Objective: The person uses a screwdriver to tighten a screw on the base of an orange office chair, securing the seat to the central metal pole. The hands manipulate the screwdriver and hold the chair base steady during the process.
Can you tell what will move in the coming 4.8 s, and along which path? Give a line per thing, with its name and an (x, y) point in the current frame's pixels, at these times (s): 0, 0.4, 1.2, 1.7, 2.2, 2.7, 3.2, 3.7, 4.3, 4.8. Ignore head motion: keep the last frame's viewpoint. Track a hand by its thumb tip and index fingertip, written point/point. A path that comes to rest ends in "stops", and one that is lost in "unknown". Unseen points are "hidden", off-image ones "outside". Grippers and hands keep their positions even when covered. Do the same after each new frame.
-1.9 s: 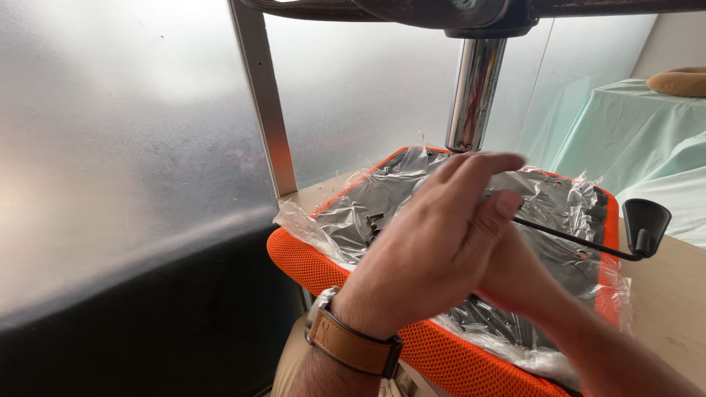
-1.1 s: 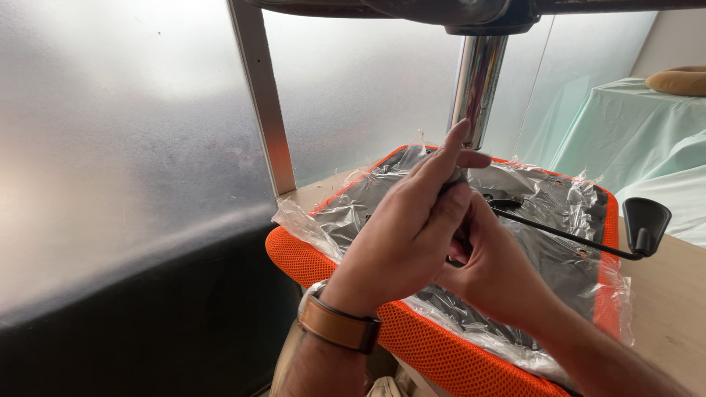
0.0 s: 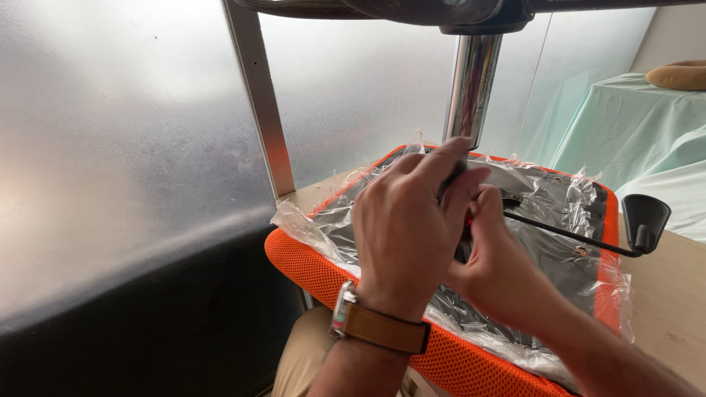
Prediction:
black and red screwdriver: (463, 215) hidden hidden (477, 198) (477, 202) (477, 205) (477, 208) hidden hidden (473, 199)
left hand: (480, 178)/(463, 150) (520, 196)/(523, 150) (524, 195)/(536, 164) (524, 189)/(517, 154) (550, 213)/(560, 149) (502, 195)/(489, 167) (485, 208)/(537, 160) (558, 235)/(578, 166) (520, 183)/(490, 125) (511, 181)/(466, 193)
right hand: (421, 253)/(455, 199) (450, 237)/(451, 208) (444, 232)/(444, 202) (433, 267)/(475, 192) (485, 231)/(470, 205) (428, 272)/(459, 187) (438, 264)/(447, 216) (454, 248)/(450, 198) (439, 253)/(444, 213) (433, 263)/(459, 195)

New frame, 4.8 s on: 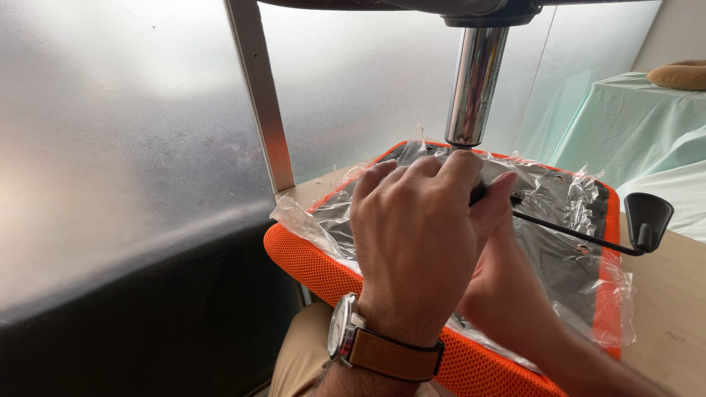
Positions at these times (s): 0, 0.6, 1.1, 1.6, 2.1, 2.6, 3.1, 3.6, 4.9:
black and red screwdriver: (477, 195) (523, 203) hidden hidden hidden (556, 190) (510, 190) hidden hidden
left hand: (518, 177)/(470, 188) (527, 208)/(568, 168) (529, 195)/(522, 142) (503, 170)/(483, 150) (545, 169)/(536, 146) (542, 202)/(564, 144) (538, 198)/(499, 179) (499, 161)/(485, 122) (540, 198)/(561, 119)
right hand: (435, 260)/(462, 191) (456, 237)/(455, 209) (457, 240)/(465, 203) (424, 278)/(469, 213) (458, 235)/(453, 213) (485, 214)/(474, 192) (457, 256)/(468, 216) (431, 276)/(473, 192) (477, 229)/(467, 200)

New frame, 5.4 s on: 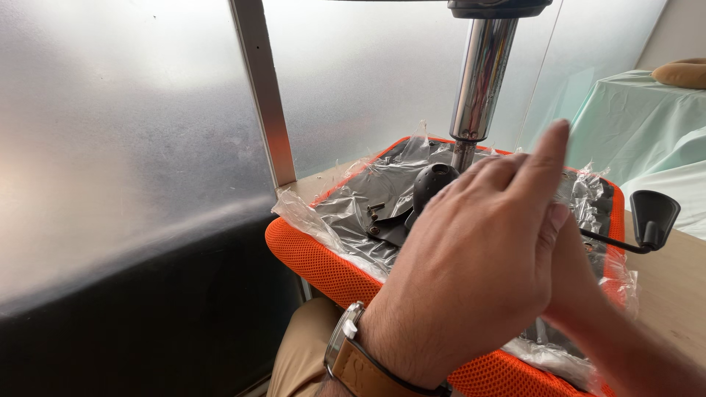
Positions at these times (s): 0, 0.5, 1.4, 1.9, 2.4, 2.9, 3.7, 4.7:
black and red screwdriver: hidden (479, 170) hidden hidden (504, 192) hidden hidden hidden
left hand: (557, 210)/(551, 140) (506, 162)/(480, 134) (582, 203)/(552, 170) (533, 166)/(534, 105) (538, 178)/(545, 125) (545, 176)/(557, 139) (561, 193)/(565, 155) (506, 162)/(491, 148)
right hand: (480, 227)/(480, 201) (424, 270)/(492, 180) (477, 245)/(485, 205) (433, 280)/(502, 192) (455, 234)/(454, 205) (470, 222)/(463, 203) (475, 232)/(470, 198) (422, 281)/(490, 174)

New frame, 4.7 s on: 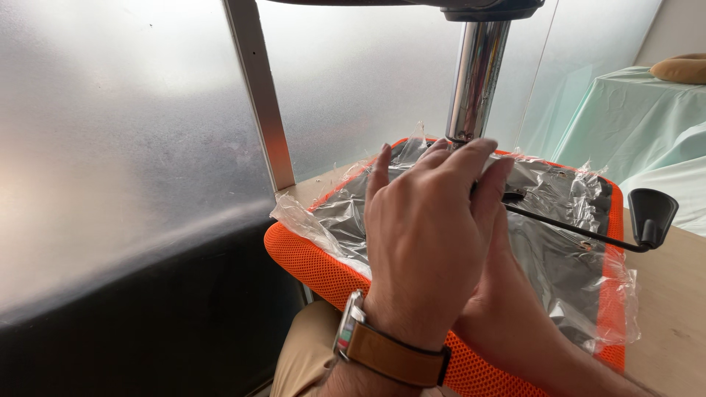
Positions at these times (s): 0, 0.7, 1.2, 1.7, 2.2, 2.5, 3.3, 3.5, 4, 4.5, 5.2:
left hand: (504, 166)/(489, 151) (516, 172)/(491, 137) (499, 174)/(498, 124) (523, 179)/(502, 171) (528, 176)/(488, 128) (515, 179)/(489, 131) (529, 189)/(469, 110) (531, 185)/(473, 113) (491, 193)/(471, 110) (506, 192)/(501, 125) (485, 172)/(470, 162)
right hand: (421, 285)/(489, 177) (450, 253)/(456, 187) (480, 231)/(468, 218) (472, 272)/(451, 251) (472, 230)/(476, 213) (482, 253)/(466, 242) (473, 232)/(479, 223) (465, 254)/(475, 228) (482, 243)/(475, 224) (483, 255)/(460, 228) (467, 263)/(450, 215)

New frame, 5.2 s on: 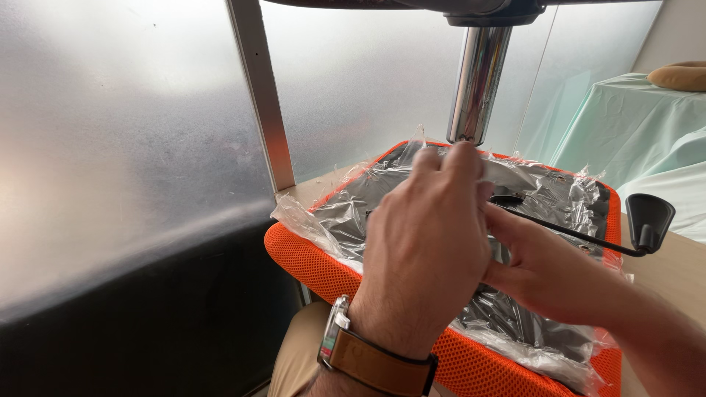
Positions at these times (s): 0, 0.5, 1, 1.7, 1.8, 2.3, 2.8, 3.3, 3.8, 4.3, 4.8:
black and red screwdriver: hidden hidden hidden (498, 189) (502, 191) (474, 192) hidden hidden hidden hidden (492, 194)
left hand: (486, 175)/(470, 166) (525, 203)/(464, 146) (512, 203)/(502, 128) (505, 198)/(482, 120) (522, 209)/(482, 122) (486, 202)/(467, 126) (473, 200)/(456, 122) (506, 202)/(451, 125) (534, 203)/(503, 112) (530, 200)/(472, 115) (522, 195)/(462, 120)
right hand: (466, 266)/(450, 218) (466, 243)/(479, 240) (494, 245)/(493, 243) (477, 239)/(469, 225) (480, 234)/(490, 225) (478, 248)/(459, 230) (476, 259)/(465, 240) (481, 208)/(480, 215) (487, 244)/(487, 242) (488, 246)/(473, 238) (475, 242)/(482, 225)

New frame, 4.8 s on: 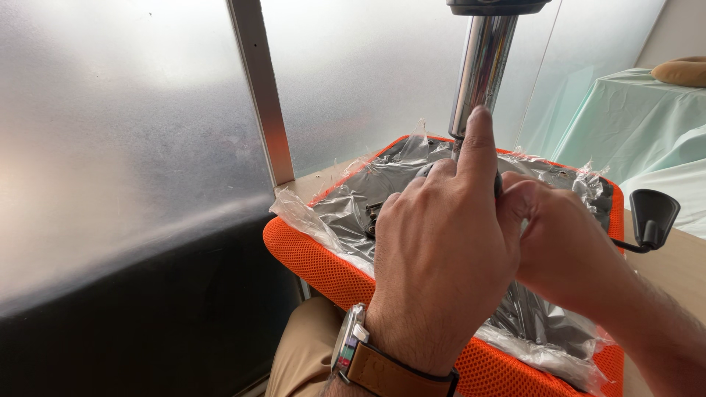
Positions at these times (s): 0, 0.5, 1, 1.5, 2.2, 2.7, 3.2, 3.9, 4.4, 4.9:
black and red screwdriver: (498, 187) (498, 191) (508, 209) (492, 217) (470, 227) (475, 194) (463, 202) (484, 186) (481, 187) (483, 181)
left hand: (530, 188)/(469, 110) (512, 200)/(475, 112) (514, 222)/(520, 122) (485, 179)/(448, 153) (464, 175)/(440, 181) (510, 185)/(462, 140) (472, 214)/(470, 146) (495, 190)/(484, 113) (486, 202)/(493, 127) (493, 193)/(491, 119)
right hand: (479, 236)/(486, 220) (489, 236)/(489, 228) (494, 257)/(477, 232) (468, 252)/(463, 219) (458, 254)/(452, 222) (467, 243)/(475, 217) (468, 254)/(455, 228) (484, 239)/(484, 227) (484, 240)/(475, 223) (478, 236)/(462, 212)

